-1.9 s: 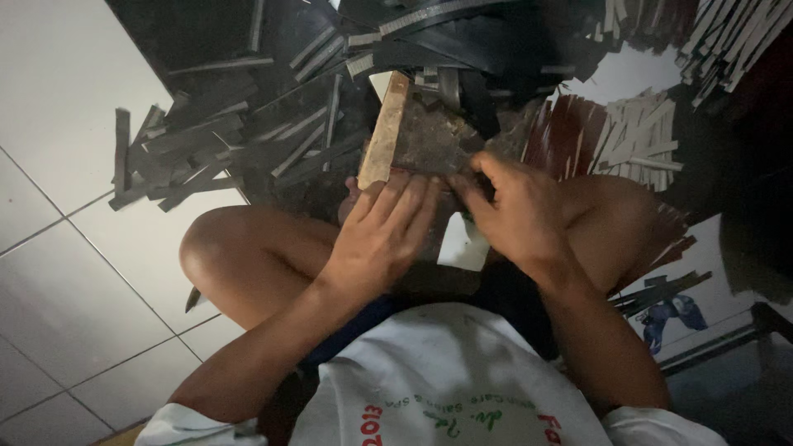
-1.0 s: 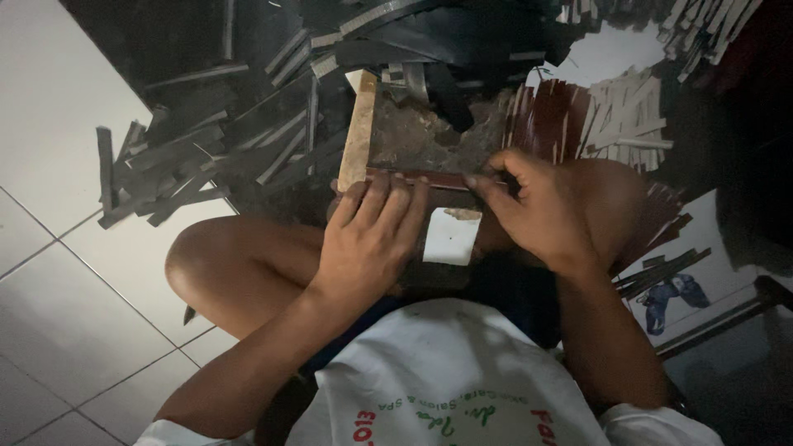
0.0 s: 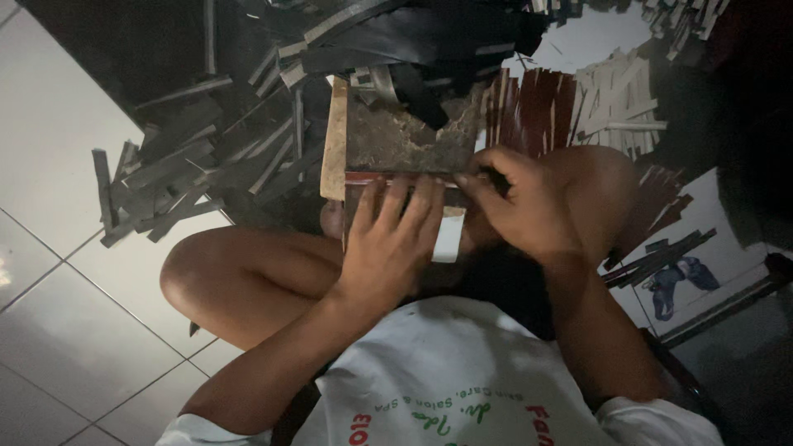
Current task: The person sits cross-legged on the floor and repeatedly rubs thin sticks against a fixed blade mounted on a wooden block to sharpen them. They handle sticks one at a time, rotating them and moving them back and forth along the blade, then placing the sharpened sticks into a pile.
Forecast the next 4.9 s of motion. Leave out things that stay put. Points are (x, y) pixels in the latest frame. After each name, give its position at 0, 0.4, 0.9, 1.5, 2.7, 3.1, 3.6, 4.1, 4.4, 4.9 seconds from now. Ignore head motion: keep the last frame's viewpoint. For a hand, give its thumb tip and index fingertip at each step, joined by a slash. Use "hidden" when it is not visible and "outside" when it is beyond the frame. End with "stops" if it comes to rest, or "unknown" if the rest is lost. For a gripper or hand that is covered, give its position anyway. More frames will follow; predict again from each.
reddish-brown strip: (404, 180) (409, 179) (407, 174) (410, 165) (574, 191) hidden hidden hidden hidden hidden
black strip: hidden hidden hidden hidden hidden hidden hidden outside outside (429, 68)
left hand: (423, 231)/(435, 180) (436, 225)/(453, 177) (434, 219)/(452, 173) (440, 206)/(456, 165) (346, 194)/(348, 175) (349, 179)/(352, 155) (325, 95)/(311, 44) (340, 37)/outside (353, 6)/outside outside
right hand: (461, 179)/(469, 169) (481, 175)/(478, 166) (466, 174)/(463, 181) (468, 163)/(469, 172) (606, 210)/(596, 197) (619, 243)/(627, 245) (533, 48)/(551, 51) (637, 41)/(644, 34) (646, 94)/(649, 80) (608, 117)/(612, 105)

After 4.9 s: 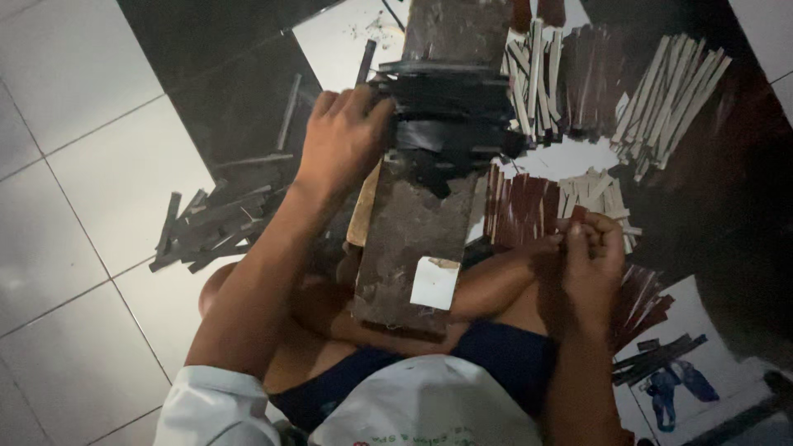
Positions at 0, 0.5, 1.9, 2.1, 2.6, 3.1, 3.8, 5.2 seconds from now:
reddish-brown strip: (574, 221) (500, 232) (410, 236) (417, 237) (420, 243) (409, 238) (412, 241) (413, 244)
black strip: (432, 176) (439, 240) hidden hidden hidden hidden hidden hidden
left hand: (379, 128)/(388, 103) (399, 265)/(408, 235) (396, 228)/(372, 195) (396, 234)/(383, 201) (388, 253)/(404, 237) (383, 262)/(393, 231) (393, 269)/(404, 236) (422, 285)/(433, 245)
right hand: (576, 225)/(579, 216) (510, 245)/(510, 228) (425, 236)/(433, 230) (441, 240)/(451, 232) (437, 245)/(448, 237) (428, 239)/(438, 227) (451, 250)/(466, 244) (468, 257)/(473, 250)

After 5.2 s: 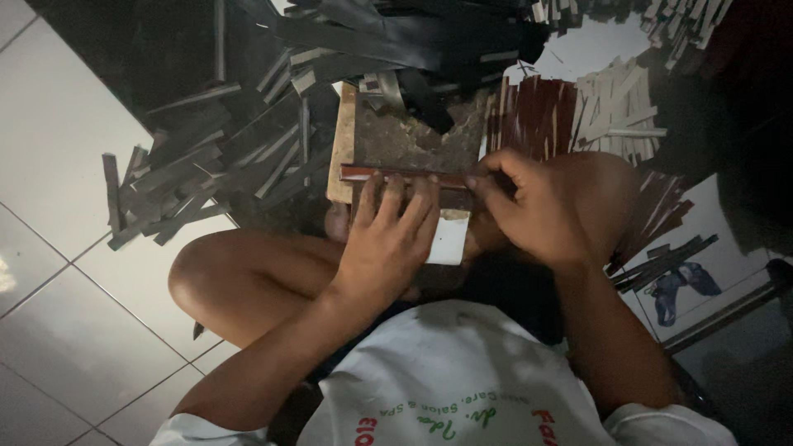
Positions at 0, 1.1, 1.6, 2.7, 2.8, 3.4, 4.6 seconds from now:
reddish-brown strip: (406, 177) (401, 183) (400, 169) (434, 201) (479, 215) hidden hidden
left hand: (422, 225)/(431, 177) (433, 236)/(450, 184) (397, 206)/(410, 168) (382, 199)/(373, 184) (421, 204)/(415, 178) outside (358, 168)/(347, 138)
right hand: (472, 184)/(478, 174) (466, 191)/(473, 178) (463, 170)/(478, 161) (483, 212)/(486, 201) (521, 229)/(521, 215) (632, 262)/(636, 264) (512, 64)/(514, 62)

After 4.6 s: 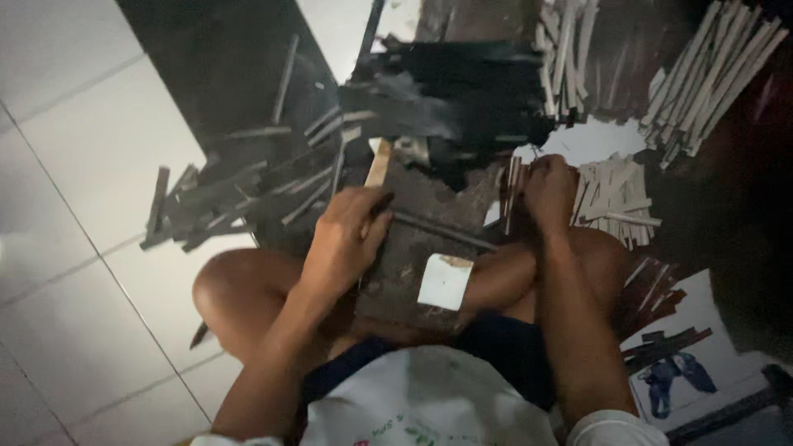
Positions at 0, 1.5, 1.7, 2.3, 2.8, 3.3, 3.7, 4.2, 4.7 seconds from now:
reddish-brown strip: hidden (444, 233) (412, 222) (426, 218) (575, 247) (549, 253) (528, 252) (518, 253) (521, 257)
black strip: (436, 228) (408, 218) (406, 225) (407, 224) hidden hidden hidden hidden hidden
left hand: (387, 215)/(383, 188) (391, 217)/(389, 201) (388, 217)/(389, 204) (388, 230)/(396, 202) (410, 200)/(415, 176) (419, 166)/(453, 116) (463, 155)/(486, 126) (463, 151)/(477, 135) (496, 157)/(521, 113)
right hand: (530, 150)/(531, 148) (465, 237)/(465, 226) (429, 226)/(432, 217) (440, 219)/(440, 214) (585, 226)/(579, 228) (558, 263)/(555, 249) (532, 262)/(531, 243) (527, 268)/(523, 251) (531, 271)/(531, 257)

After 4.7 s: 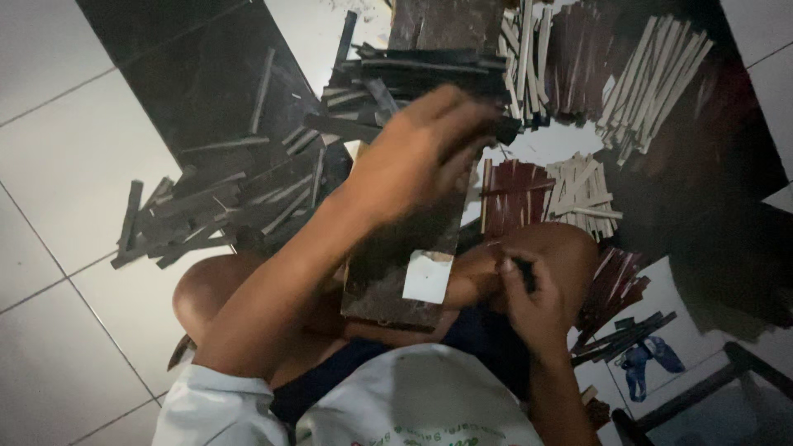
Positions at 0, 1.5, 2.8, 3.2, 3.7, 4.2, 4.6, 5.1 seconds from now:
reddish-brown strip: (497, 253) (383, 228) (398, 238) (399, 241) (397, 236) (408, 239) (405, 241) (397, 234)
left hand: (470, 154)/(490, 112) (364, 226)/(361, 212) (373, 271)/(381, 235) (379, 271)/(388, 236) (383, 267)/(393, 232) (389, 273)/(404, 239) (401, 277)/(408, 240) (401, 270)/(410, 236)
right hand: (507, 265)/(506, 252) (402, 227)/(405, 222) (416, 238)/(425, 230) (416, 241)/(427, 227) (414, 239)/(436, 226) (438, 243)/(452, 236) (438, 245)/(455, 241) (430, 243)/(442, 233)

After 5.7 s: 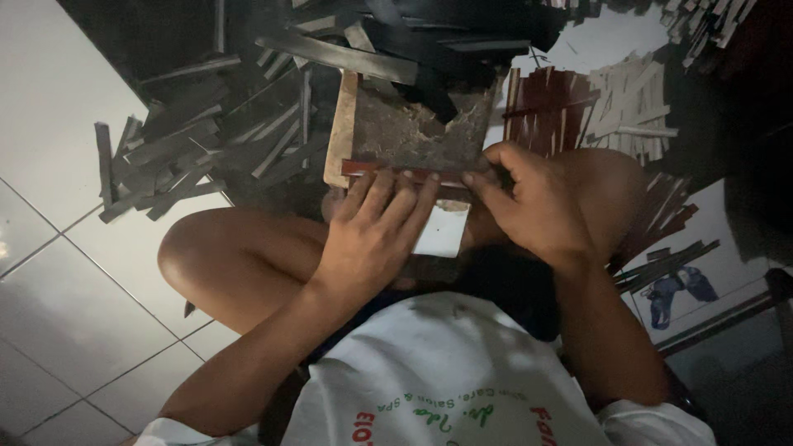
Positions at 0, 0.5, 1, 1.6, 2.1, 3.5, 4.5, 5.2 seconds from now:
reddish-brown strip: (404, 173) (401, 176) (401, 179) (414, 159) (437, 220) hidden hidden hidden
bunch of black strips: (164, 160) (164, 160) (164, 160) (164, 160) (164, 160) (124, 167) (37, 83) (478, 212)
left hand: (414, 222)/(430, 174) (422, 229)/(450, 182) (419, 225)/(449, 180) (415, 218)/(424, 182) (465, 245)/(462, 241) (206, 187)/(142, 108) (87, 93)/(41, 64) (429, 242)/(434, 137)
right hand: (469, 177)/(481, 167) (466, 181)/(478, 169) (474, 190)/(474, 195) (484, 177)/(482, 176) (484, 261)/(482, 240) (644, 202)/(656, 185) (634, 186)/(645, 184) (375, 237)/(465, 129)

